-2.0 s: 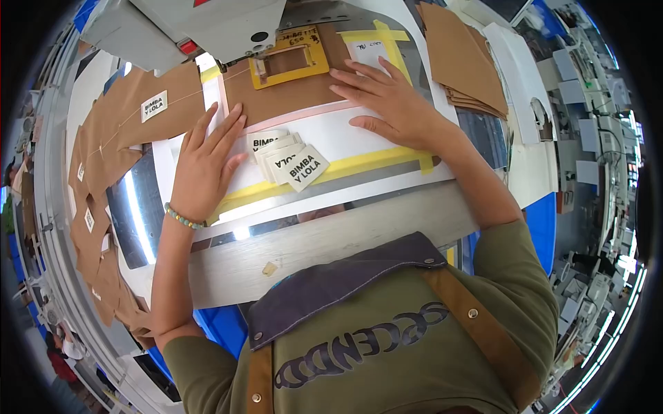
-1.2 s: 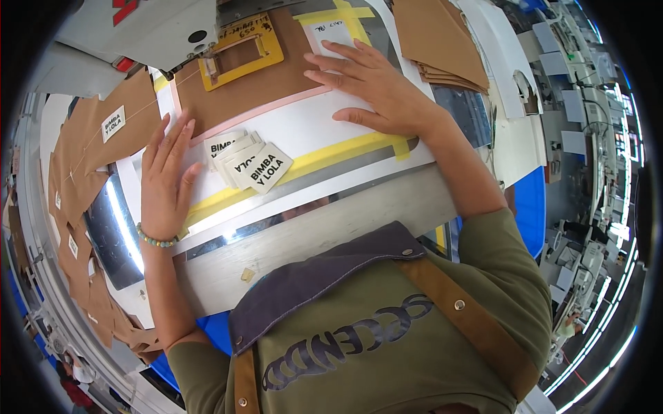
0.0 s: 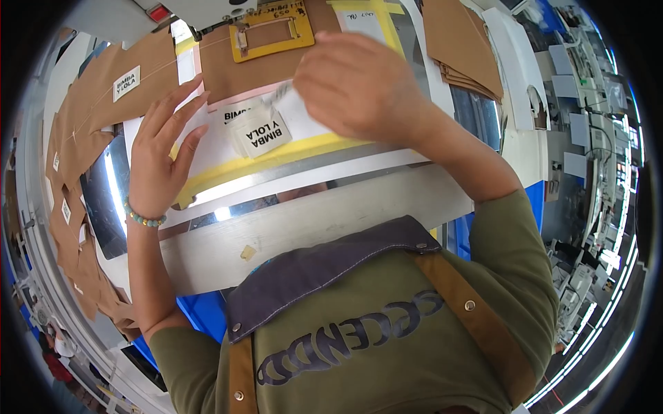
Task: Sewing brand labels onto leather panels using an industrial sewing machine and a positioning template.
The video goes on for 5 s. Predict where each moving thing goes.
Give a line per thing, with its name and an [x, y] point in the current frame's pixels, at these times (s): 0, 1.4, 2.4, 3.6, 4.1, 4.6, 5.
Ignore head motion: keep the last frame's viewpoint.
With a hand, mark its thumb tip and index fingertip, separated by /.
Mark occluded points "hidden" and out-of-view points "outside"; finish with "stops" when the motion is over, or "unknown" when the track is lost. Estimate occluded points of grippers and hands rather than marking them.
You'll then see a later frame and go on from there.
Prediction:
brown leather panel: [269, 52] [269, 52] [269, 52] [269, 52] [255, 51] [247, 60] [249, 60]
white BIMBA Y LOLA label: [280, 93] [265, 36] [264, 40] [265, 20] [242, 37] [232, 45] [232, 46]
left hand: [195, 129]/[205, 94] [254, 81]/[252, 42] unknown
right hand: [307, 99]/[306, 95] [291, 77]/[285, 43] [304, 48]/[272, 45] [360, 8]/outside [366, 6]/outside [366, 10]/[358, 1] [368, 9]/[360, 1]

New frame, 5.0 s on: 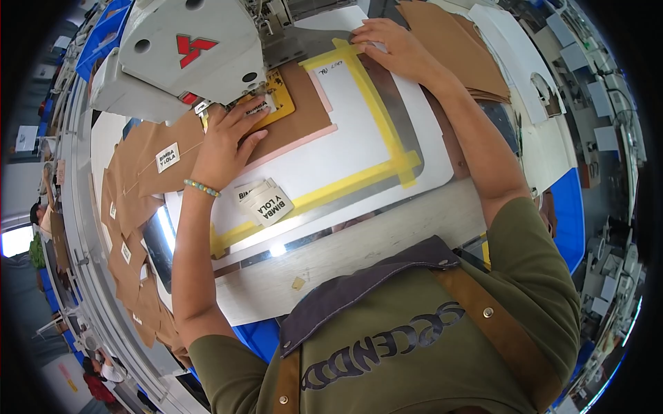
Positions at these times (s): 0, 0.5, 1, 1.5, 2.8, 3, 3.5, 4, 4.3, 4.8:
brown leather panel: [276, 116] [264, 101] [261, 107] [287, 102] [187, 152] stops
brown leather panel: hidden hidden hidden hidden [264, 121] [277, 112] [293, 107] [285, 112] [282, 112] [283, 119]
white BIMBA Y LOLA label: [258, 107] [250, 92] [251, 97] [280, 94] [182, 155] stops
left hand: [259, 133]/[264, 111] [246, 123]/[248, 100] [226, 147]/[222, 119] [246, 131]/[249, 123] [257, 182]/[254, 146] [261, 183]/[259, 147] [258, 184]/[254, 149] [241, 179]/[235, 147] [255, 185]/[259, 156] [246, 183]/[254, 157]
right hand: [364, 48]/[356, 42] [341, 61]/[332, 53] [322, 113]/[312, 97] [352, 114]/[351, 103] [287, 144]/[288, 125] [351, 120]/[342, 99] [366, 137]/[350, 96] [369, 140]/[346, 105] [370, 143]/[351, 114] [361, 143]/[347, 115]

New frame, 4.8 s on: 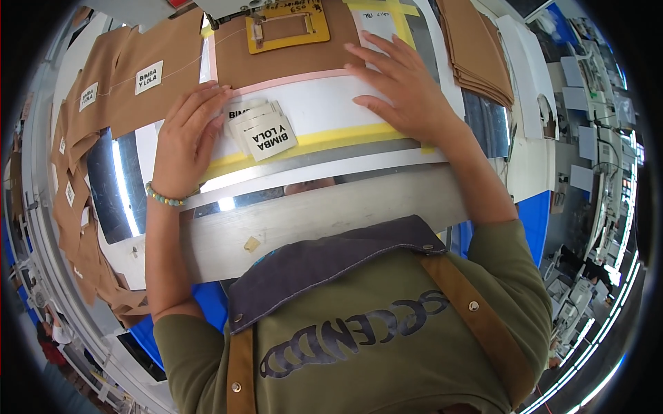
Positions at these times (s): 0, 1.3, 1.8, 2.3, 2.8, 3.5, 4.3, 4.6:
white BIMBA Y LOLA label: [269, 138] [292, 19] [287, 29] [277, 28] [257, 31] [339, 12] [358, 22] [357, 29]
stack of white brand labels: [263, 131] [263, 131] [263, 131] [263, 131] [263, 131] [270, 132] [231, 95] [263, 130]
left hand: [214, 118]/[230, 89] [256, 146]/[264, 110] [267, 86]/[274, 42] [266, 79]/[271, 40] [248, 46]/[247, 36] [271, 139]/[239, 104] [203, 110]/[213, 89] [248, 129]/[248, 125]
right hand: [357, 99]/[349, 67] [322, 34]/[324, 30] [314, 49]/[316, 35] [297, 40]/[295, 32] [294, 35]/[282, 23] [358, 18]/[359, 8] [379, 27]/[380, 19] [377, 30]/[371, 19]

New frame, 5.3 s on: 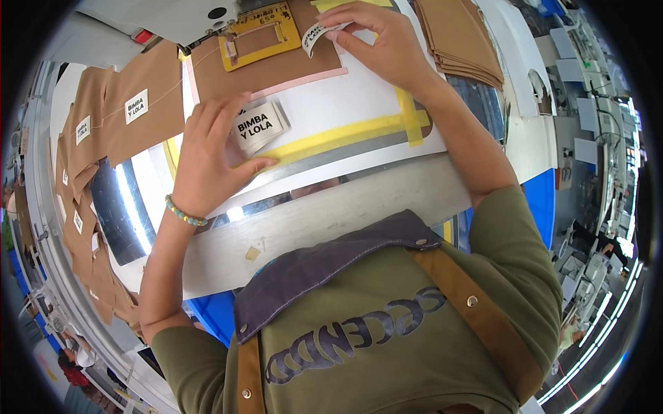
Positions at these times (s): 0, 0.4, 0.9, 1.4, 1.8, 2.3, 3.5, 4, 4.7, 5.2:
brown leather panel: [264, 56] [264, 56] [264, 56] [264, 56] [264, 56] [264, 56] [264, 56] [241, 59] [241, 60] [233, 55]
white BIMBA Y LOLA label: [319, 34] [265, 37] [256, 40] [254, 42] [252, 44] [250, 46] [253, 28] [230, 50] [228, 52] [228, 46]
white BIMBA Y LOLA label: [256, 126] [242, 142] stops
stack of white brand labels: [260, 126] [245, 139] stops
left hand: [256, 150]/[250, 96] [258, 149]/[245, 97] [257, 101]/[249, 55] [247, 84]/[241, 52] [211, 89]/[204, 57] [206, 87]/[196, 64] [218, 82]/[215, 51] [223, 85]/[226, 57] [223, 88]/[232, 60] [202, 78]/[206, 59]
right hand: [336, 37]/[326, 26] [281, 40]/[273, 33] [273, 50]/[272, 43] [283, 52]/[279, 37] [282, 51]/[251, 51] [284, 52]/[253, 53] outside [331, 2]/outside outside outside

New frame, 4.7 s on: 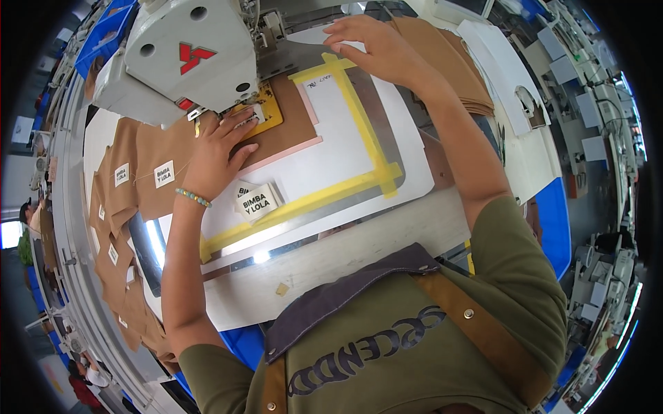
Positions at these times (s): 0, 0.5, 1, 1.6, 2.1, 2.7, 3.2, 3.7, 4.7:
brown leather panel: [261, 122] [254, 116] [254, 116] [270, 119] [238, 129] [174, 163] stops
brown leather panel: hidden [439, 66] [439, 66] [439, 66] [439, 66] [432, 61] [431, 60] [431, 61] [273, 119]
white BIMBA Y LOLA label: [249, 114] [248, 108] [248, 103] [268, 112] [229, 123] [166, 162] stops
white BIMBA Y LOLA label: [256, 203] [256, 203] [256, 203] [256, 203] [256, 203] [256, 203] [287, 194] [311, 189] [311, 189]
stack of white brand labels: [258, 202] [258, 202] [258, 202] [258, 202] [258, 202] [258, 202] [292, 193] [313, 187] [313, 187]
left hand: [248, 147]/[253, 123] [229, 137]/[231, 120] [218, 158]/[205, 130] [243, 149]/[235, 130] [203, 153]/[202, 152] [148, 195]/[145, 189] [290, 221]/[286, 173] [309, 203]/[310, 164] [230, 166]/[236, 152]
right hand: [336, 54]/[332, 44] outside outside [319, 141]/[311, 128] [360, 125]/[353, 114] [436, 90]/[434, 77] [436, 90]/[435, 82] [431, 82]/[433, 78] [329, 144]/[319, 120]

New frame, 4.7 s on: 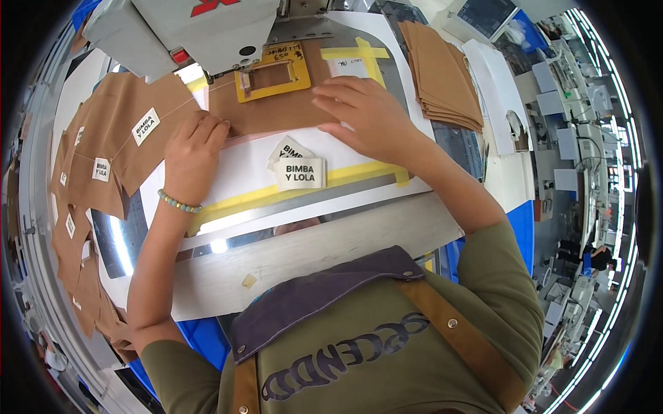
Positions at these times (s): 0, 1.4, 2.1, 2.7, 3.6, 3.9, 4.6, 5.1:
white BIMBA Y LOLA label: [299, 173] [299, 173] [299, 173] [299, 173] [297, 164] [296, 157] [271, 80] [269, 81]
left hand: [213, 138]/[223, 123] [229, 172]/[228, 134] [229, 173]/[224, 134] [226, 172]/[224, 135] [275, 191]/[276, 146] [279, 186]/[271, 140] [263, 133]/[257, 96] [261, 126]/[259, 88]
right hand: [324, 131]/[319, 104] [340, 144]/[324, 109] [339, 142]/[327, 104] [339, 148]/[324, 104] [306, 183]/[298, 153] [304, 175]/[296, 141] [284, 99]/[278, 76] [281, 105]/[278, 90]

